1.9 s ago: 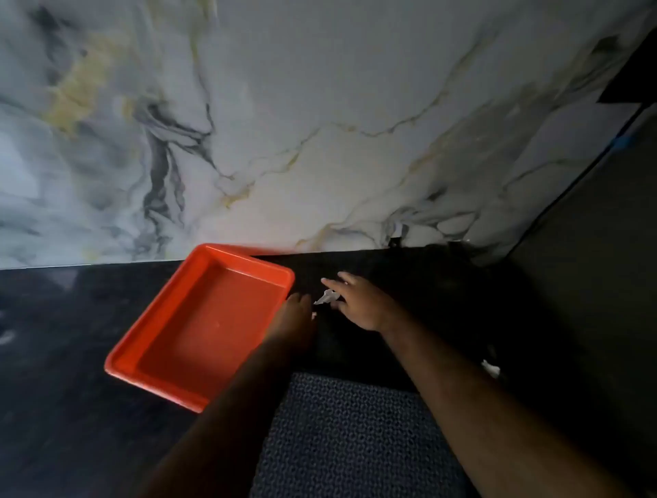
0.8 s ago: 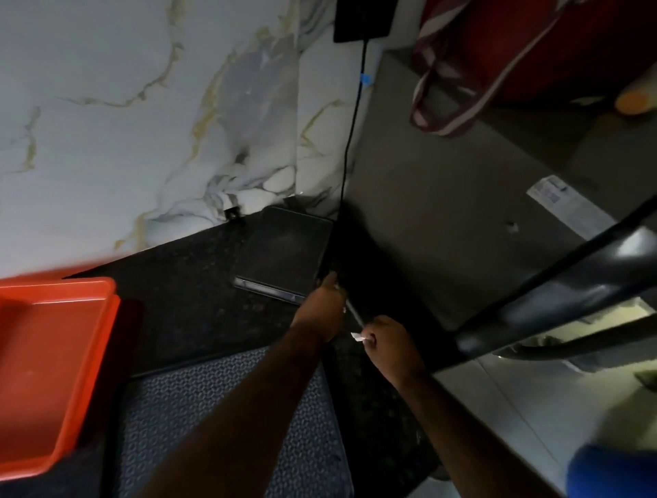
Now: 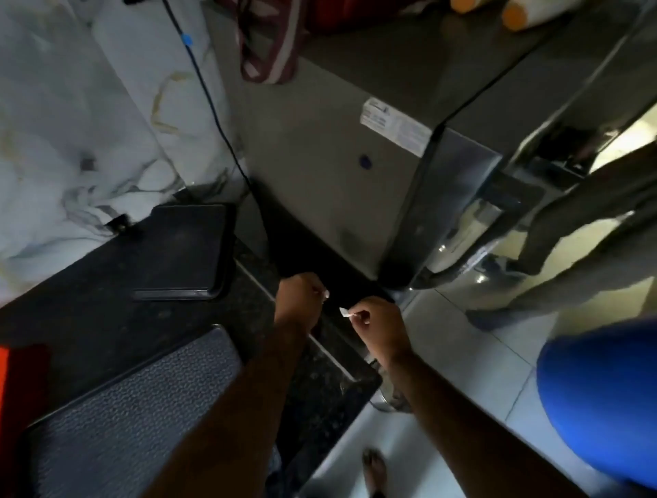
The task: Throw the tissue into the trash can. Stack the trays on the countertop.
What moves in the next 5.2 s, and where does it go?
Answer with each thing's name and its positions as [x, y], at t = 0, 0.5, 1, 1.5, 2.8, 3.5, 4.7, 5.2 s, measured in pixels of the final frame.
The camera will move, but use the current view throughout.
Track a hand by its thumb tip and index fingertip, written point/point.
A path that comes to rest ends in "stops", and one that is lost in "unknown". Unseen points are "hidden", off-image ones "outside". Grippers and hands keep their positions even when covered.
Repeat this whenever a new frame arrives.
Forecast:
white tissue piece: [346, 312] [444, 382] hidden hidden hidden hidden hidden hidden
crumpled white tissue: [326, 294] [433, 384] hidden hidden hidden hidden hidden hidden
orange plastic tray: [18, 395] [18, 395] [18, 395] [18, 395] [18, 395] [18, 395] [98, 397] [164, 462]
large black patterned tray: [139, 426] hidden hidden hidden [165, 449] [170, 470] outside outside
left hand: [317, 295]/[321, 295] [429, 370]/[428, 369] [404, 388]/[401, 384] [457, 378]/[435, 363] outside outside outside outside
right hand: [355, 318]/[348, 317] [447, 384]/[445, 384] [420, 393]/[422, 392] [469, 391]/[485, 372] [227, 422]/[240, 378] [189, 425]/[198, 366] [152, 396]/[161, 377] [234, 458]/[244, 432]

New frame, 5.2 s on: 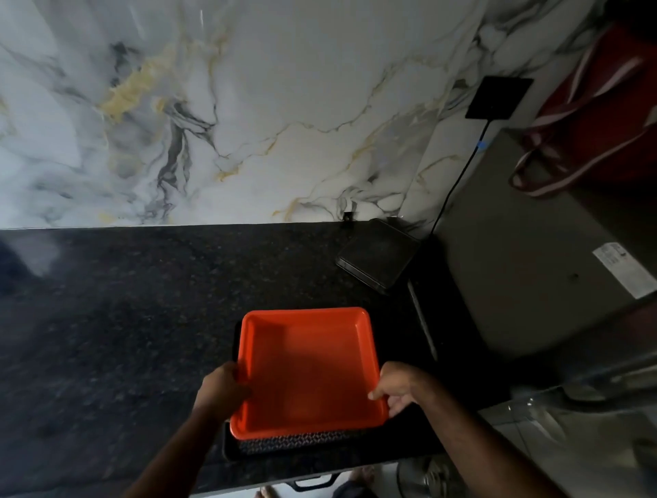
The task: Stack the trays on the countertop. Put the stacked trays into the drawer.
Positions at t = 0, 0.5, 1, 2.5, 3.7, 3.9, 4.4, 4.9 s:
small black tray: [378, 255] [384, 250] [377, 256] [305, 369] [308, 375] stops
wire rack drawer with black handle: [313, 480] [313, 480] [313, 480] [313, 480] [313, 480] [313, 480] [317, 496] outside
left hand: [246, 392]/[245, 380] [358, 279]/[342, 277] [363, 262]/[359, 271] [248, 378]/[244, 378] outside/[178, 493] outside outside outside
right hand: [371, 399]/[374, 392] [403, 253]/[412, 255] [397, 230]/[402, 239] [330, 375]/[351, 356] [395, 482]/[416, 430] [393, 483]/[414, 430] [395, 490]/[417, 436] outside

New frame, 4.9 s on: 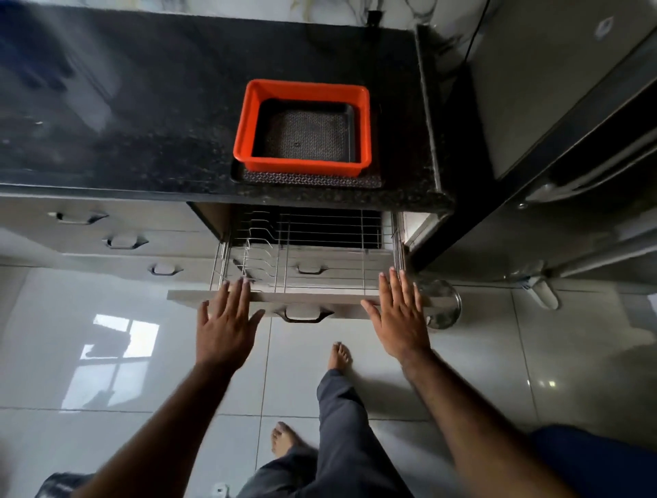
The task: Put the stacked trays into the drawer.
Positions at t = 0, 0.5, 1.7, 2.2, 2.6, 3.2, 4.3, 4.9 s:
orange plastic tray: [305, 128] [305, 128] [303, 116] [295, 227] [290, 292] [322, 245] [273, 315] [273, 315]
large black patterned tray: [306, 180] [306, 180] [306, 171] [297, 301] [292, 364] [323, 290] [269, 379] [269, 379]
small black tray: [306, 133] [306, 133] [303, 121] [295, 231] [291, 294] [322, 245] [277, 313] [277, 313]
wire rack drawer with black handle: [305, 303] [303, 375] [306, 373] [306, 373] [306, 373] [306, 373] [303, 376] [292, 337]
left hand: [259, 313]/[244, 286] [247, 394]/[234, 361] [226, 157]/[234, 155] [204, 274]/[213, 265] [205, 333]/[219, 324] [261, 311]/[266, 311] [164, 348]/[157, 370] [177, 299]/[209, 317]
right hand: [366, 304]/[386, 277] [367, 388]/[389, 352] [385, 166]/[389, 155] [397, 280]/[402, 263] [392, 332]/[394, 315] [398, 311]/[396, 307] [476, 370]/[467, 381] [444, 303]/[417, 316]

